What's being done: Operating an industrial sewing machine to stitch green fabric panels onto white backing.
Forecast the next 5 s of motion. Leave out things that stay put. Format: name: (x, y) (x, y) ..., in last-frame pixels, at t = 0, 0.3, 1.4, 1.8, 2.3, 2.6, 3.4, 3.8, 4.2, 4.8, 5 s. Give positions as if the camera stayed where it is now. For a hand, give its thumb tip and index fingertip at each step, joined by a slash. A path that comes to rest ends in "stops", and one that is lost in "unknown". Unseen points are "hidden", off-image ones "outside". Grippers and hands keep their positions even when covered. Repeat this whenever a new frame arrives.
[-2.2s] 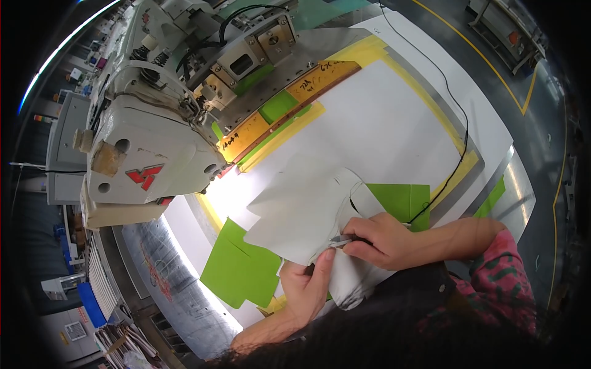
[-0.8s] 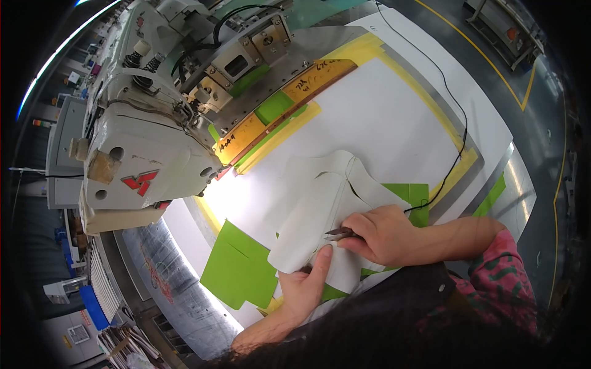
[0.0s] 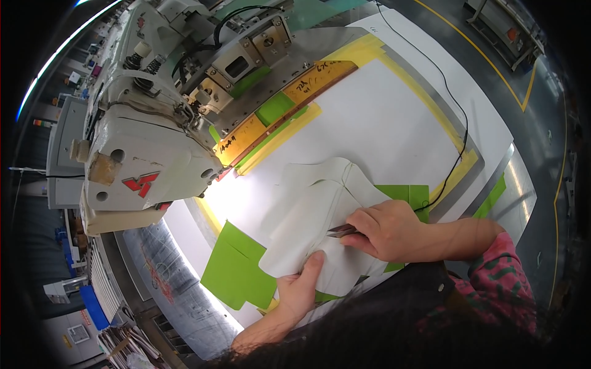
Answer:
white-backed panel with folded green edge: (300, 217) (300, 222) (296, 218) (291, 225) (291, 227) (291, 233) (293, 232) (287, 234) (288, 233) (294, 235) (294, 236)
left hand: (318, 253)/(310, 234) (322, 253)/(313, 235) (318, 249)/(314, 234) (327, 251)/(314, 231) (322, 253)/(308, 232) (327, 252)/(312, 231) (326, 251)/(312, 233) (314, 251)/(305, 235) (317, 251)/(304, 233) (325, 240)/(317, 230) (326, 239)/(319, 232)

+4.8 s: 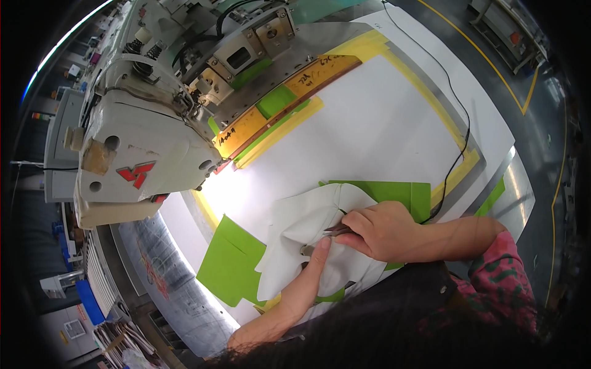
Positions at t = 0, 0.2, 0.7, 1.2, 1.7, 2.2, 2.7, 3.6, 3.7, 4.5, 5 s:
metal thread snips: (340, 230) (341, 229) (341, 233) (345, 227) (344, 227) (341, 232) (345, 230) (343, 227) (341, 229) (381, 170) (410, 180)
white-backed panel with folded green edge: (294, 231) (293, 231) (295, 233) (291, 235) (291, 235) (294, 240) (293, 241) (291, 244) (291, 245) (294, 238) (307, 266)
green panel with white backing: (351, 265) (350, 265) (352, 268) (351, 265) (350, 265) (355, 269) (356, 269) (355, 269) (355, 270) (360, 257) (342, 260)
left hand: (325, 236)/(316, 226) (326, 235)/(318, 228) (329, 239)/(322, 231) (323, 241)/(313, 229) (322, 240)/(314, 229) (328, 239)/(319, 226) (324, 241)/(314, 227) (324, 244)/(313, 229) (324, 243)/(314, 230) (322, 238)/(310, 226) (318, 240)/(309, 216)
right hand: (339, 242)/(353, 226) (339, 242)/(353, 226) (340, 245)/(351, 229) (342, 241)/(357, 226) (342, 239)/(356, 223) (340, 243)/(352, 226) (343, 242)/(353, 227) (341, 240)/(353, 228) (339, 239)/(349, 233) (373, 175)/(364, 192) (371, 201)/(366, 187)

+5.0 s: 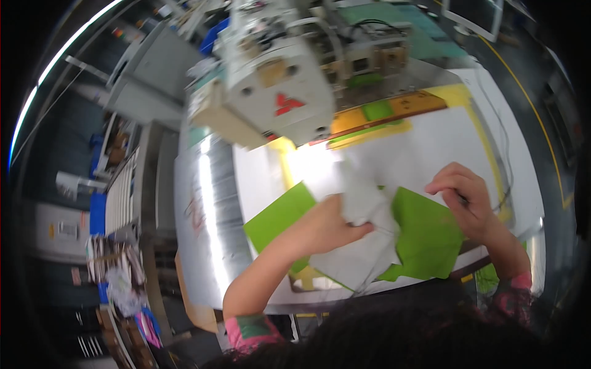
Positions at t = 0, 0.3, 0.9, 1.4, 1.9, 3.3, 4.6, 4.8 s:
metal thread snips: (460, 197) (421, 190) (406, 234) (392, 239) (393, 238) (456, 150) (419, 177) (397, 207)
white-backed panel with folded green edge: (353, 249) (369, 259) (357, 276) (359, 273) (361, 272) (445, 202) (403, 192) (388, 179)
green panel with white backing: (383, 254) (419, 244) (410, 264) (412, 268) (411, 266) (335, 255) (352, 279) (348, 278)
left hand: (372, 229)/(370, 209) (396, 235)/(386, 215) (384, 258)/(358, 250) (385, 258)/(369, 252) (380, 265)/(375, 253) (299, 305)/(306, 290) (380, 234)/(381, 231) (379, 237)/(380, 235)
right hand: (429, 205)/(427, 194) (408, 210)/(407, 193) (399, 244)/(409, 237) (392, 246)/(394, 239) (394, 248)/(394, 241) (444, 155)/(450, 149) (405, 194)/(402, 175) (401, 222)/(409, 206)

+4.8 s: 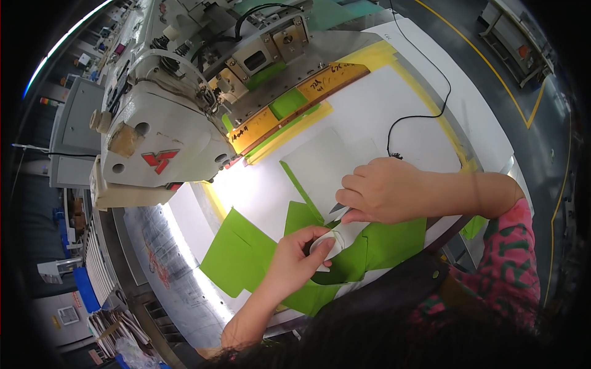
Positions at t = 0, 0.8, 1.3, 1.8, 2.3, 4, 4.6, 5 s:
metal thread snips: (340, 206) (372, 203) (349, 214) (343, 214) (341, 216) (343, 214) (341, 215) (347, 207)
white-backed panel with folded green edge: (323, 175) (298, 181) (295, 180) (295, 179) (292, 184) stops
green panel with white backing: (314, 291) (324, 279) (341, 269) stops
left hand: (332, 241)/(333, 236) (310, 224)/(315, 217) (323, 220)/(325, 213) (330, 224)/(334, 221) (330, 224)/(334, 220) (329, 225)/(331, 209) stops

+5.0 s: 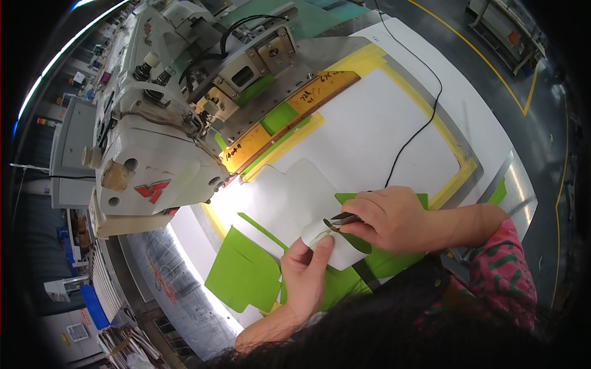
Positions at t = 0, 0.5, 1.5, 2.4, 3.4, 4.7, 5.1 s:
metal thread snips: (345, 220) (341, 232) (362, 244) (400, 206) (362, 194) (356, 198) (395, 161)
white-backed panel with folded green edge: (286, 200) (288, 200) (321, 217) (351, 224) (358, 229) (345, 236) (324, 229)
green panel with white backing: (342, 284) (341, 283) (340, 294) (279, 300) hidden hidden hidden
left hand: (326, 239)/(330, 225) (329, 242)/(332, 225) (353, 273)/(344, 269) (334, 325)/(330, 324) (333, 234)/(323, 192) (317, 221)/(314, 223) (297, 228)/(293, 231)
right hand: (345, 233)/(348, 212) (348, 241)/(350, 220) (359, 264)/(336, 241) (398, 225)/(394, 223) (348, 221)/(354, 221) (330, 216)/(340, 220) (376, 161)/(380, 160)

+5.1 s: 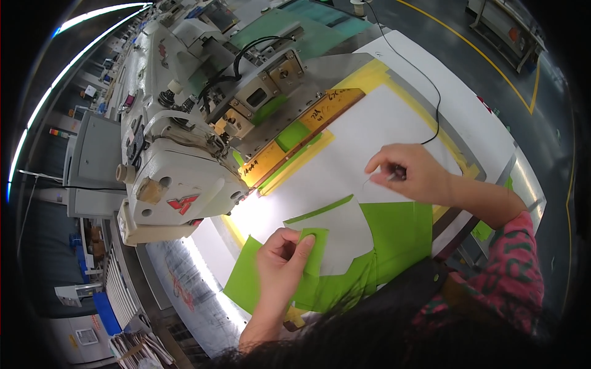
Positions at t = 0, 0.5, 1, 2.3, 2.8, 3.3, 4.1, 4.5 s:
metal thread snips: (395, 173) (359, 224) (361, 232) (418, 126) (418, 134) stops
white-backed panel with folded green edge: (334, 237) (347, 237) (341, 236) (221, 351) hidden hidden hidden hidden
large green fabric panel: (399, 232) (399, 232) (399, 232) (399, 232) (399, 232) (399, 232) (466, 223) (333, 211)
green fabric panel: (340, 286) (340, 286) (340, 286) (340, 286) (340, 286) (330, 273) (337, 283) (330, 274)
left hand: (310, 237)/(306, 239) (334, 236)/(330, 239) (328, 238)/(322, 240) (238, 358)/(226, 353) (282, 268)/(269, 253) (296, 279)/(288, 264) (328, 266)/(328, 239) (282, 220)/(275, 199)
right hand: (379, 173)/(384, 172) (353, 231)/(351, 222) (356, 236)/(348, 226) (413, 136)/(415, 125) (372, 230)/(357, 216) (392, 212)/(375, 189) (467, 144)/(455, 145) (315, 188)/(316, 184)

